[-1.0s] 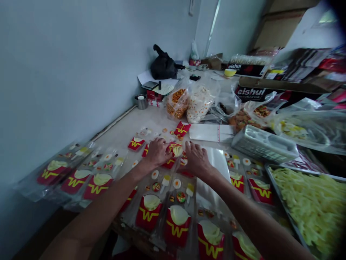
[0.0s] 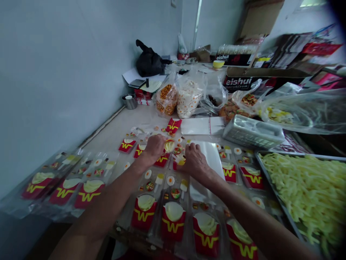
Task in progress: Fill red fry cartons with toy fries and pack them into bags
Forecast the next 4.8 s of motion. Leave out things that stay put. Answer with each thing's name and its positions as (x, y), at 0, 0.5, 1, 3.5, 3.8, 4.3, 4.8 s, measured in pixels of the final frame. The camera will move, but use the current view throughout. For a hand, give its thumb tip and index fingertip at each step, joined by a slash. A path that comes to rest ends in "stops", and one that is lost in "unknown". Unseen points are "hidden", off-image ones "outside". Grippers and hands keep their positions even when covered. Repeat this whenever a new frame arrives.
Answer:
red fry carton toy set in clear tray: (173, 149) (156, 137) (143, 139) hidden hidden hidden hidden
clear plastic bag: (161, 141) (155, 136) (144, 140) hidden hidden hidden hidden
clear plastic bag: hidden hidden hidden hidden (202, 167) (152, 133) (95, 158)
left hand: (165, 144)/(167, 145) (166, 141)/(166, 141) (169, 148)/(171, 146) (123, 169)/(118, 159) (203, 152)/(191, 146) (141, 132)/(141, 133) (98, 139)/(94, 141)
right hand: (178, 166)/(185, 151) (166, 153)/(175, 138) (165, 145)/(170, 150) (189, 140)/(191, 139) (217, 155)/(215, 155) (180, 129)/(178, 127) (135, 143)/(122, 142)

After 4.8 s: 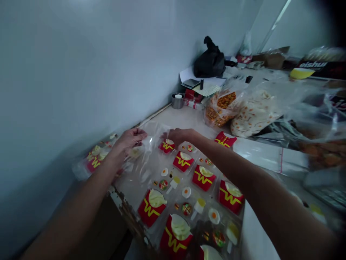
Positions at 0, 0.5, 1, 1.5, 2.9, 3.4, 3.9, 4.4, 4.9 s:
red fry carton toy set in clear tray: (170, 143) (184, 127) (248, 160) (254, 162) (221, 183) (223, 185) (221, 183) (204, 175) (161, 157)
clear plastic bag: (143, 153) (140, 163) (165, 176) (174, 174) (189, 172) (192, 154) (200, 166) (197, 169) (165, 152)
left hand: (150, 136)/(145, 135) (150, 142)/(147, 145) (179, 160)/(171, 157) (191, 159)/(183, 156) (205, 172)/(211, 164) (202, 172)/(203, 167) (218, 174)/(219, 174) (226, 189)/(225, 179) (167, 164)/(170, 137)
right hand: (177, 147)/(164, 141) (184, 138)/(178, 116) (228, 170)/(228, 130) (236, 172)/(239, 137) (210, 192)/(208, 159) (217, 205)/(229, 174) (222, 197)/(234, 170) (226, 183)/(226, 188) (224, 160)/(218, 157)

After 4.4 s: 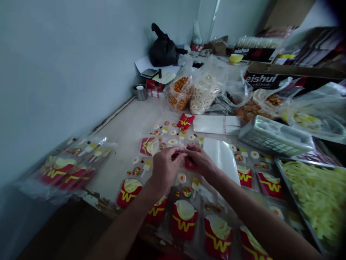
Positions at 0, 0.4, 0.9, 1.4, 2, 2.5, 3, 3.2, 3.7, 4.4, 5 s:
red fry carton toy set in clear tray: (158, 147) (125, 141) (59, 159) hidden hidden hidden hidden hidden hidden hidden hidden
clear plastic bag: (158, 147) (127, 140) (59, 159) hidden hidden hidden hidden hidden hidden hidden hidden
red fry carton toy set in clear tray: (132, 185) (132, 185) (132, 185) (132, 185) (132, 185) (132, 185) (123, 188) (151, 178) (185, 147) (177, 155) (175, 168)
clear plastic bag: hidden hidden hidden (213, 162) (172, 133) (78, 232) (90, 209) (100, 204) (130, 192) (142, 180) (140, 180)
left hand: (182, 154)/(181, 147) (132, 150)/(128, 125) (79, 149)/(71, 134) (210, 148)/(202, 144) (167, 145)/(167, 141) (76, 189)/(80, 187) (80, 183)/(85, 183) (104, 177)/(99, 180) (144, 164)/(140, 166) (158, 162)/(150, 156) (157, 166)/(159, 161)
right hand: (180, 149)/(183, 154) (173, 131)/(172, 131) (206, 145)/(205, 142) (273, 155)/(267, 153) (175, 143)/(177, 121) (137, 194)/(115, 180) (137, 186)/(108, 188) (156, 185)/(129, 168) (182, 159)/(175, 130) (176, 164)/(171, 138) (175, 180)/(163, 156)

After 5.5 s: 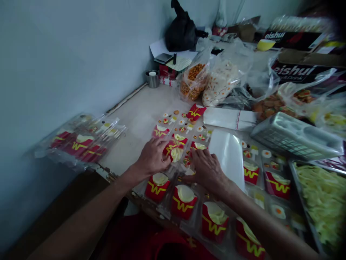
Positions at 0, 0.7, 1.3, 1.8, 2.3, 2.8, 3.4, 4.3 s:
red fry carton toy set in clear tray: (181, 154) (178, 156) (162, 143) (129, 158) (112, 163) stops
clear plastic bag: (159, 148) (164, 146) (162, 142) (128, 158) (112, 163) stops
red fry carton toy set in clear tray: (159, 183) (159, 183) (159, 183) (159, 183) (159, 183) (159, 183) (147, 184) (195, 124)
clear plastic bag: hidden hidden hidden hidden (220, 157) (187, 139) (126, 150) (155, 160)
left hand: (169, 153)/(170, 142) (173, 153)/(174, 153) (180, 153)/(183, 156) (137, 164)/(134, 143) (221, 144)/(209, 137) (183, 118)/(182, 120) (130, 116)/(129, 119) (166, 139)/(157, 138)
right hand: (183, 175)/(188, 150) (178, 173)/(186, 155) (182, 151)/(184, 157) (165, 135)/(166, 138) (250, 142)/(248, 141) (209, 151)/(204, 144) (153, 188)/(130, 181) (190, 136)/(191, 106)

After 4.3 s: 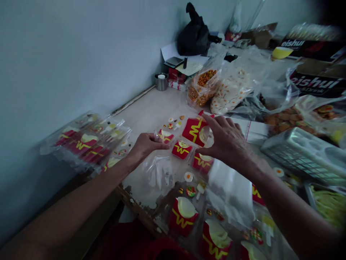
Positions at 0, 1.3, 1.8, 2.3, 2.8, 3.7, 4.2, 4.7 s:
red fry carton toy set in clear tray: (203, 134) (196, 156) (193, 158) (195, 150) (195, 157) (204, 161) (209, 165) (209, 168)
clear plastic bag: (158, 168) (155, 168) (153, 162) (156, 156) (161, 154) (181, 147) (189, 144) (194, 150)
left hand: (171, 147)/(162, 145) (170, 155)/(169, 148) (172, 148)/(171, 141) (173, 144)/(175, 137) (175, 144)/(177, 138) (196, 153)/(201, 141) (194, 153)/(197, 153) (202, 157)/(202, 158)
right hand: (197, 146)/(201, 115) (193, 170)/(187, 142) (188, 168)/(189, 140) (187, 159)/(192, 132) (190, 172)/(186, 143) (193, 169)/(210, 143) (209, 187)/(222, 169) (206, 187)/(219, 172)

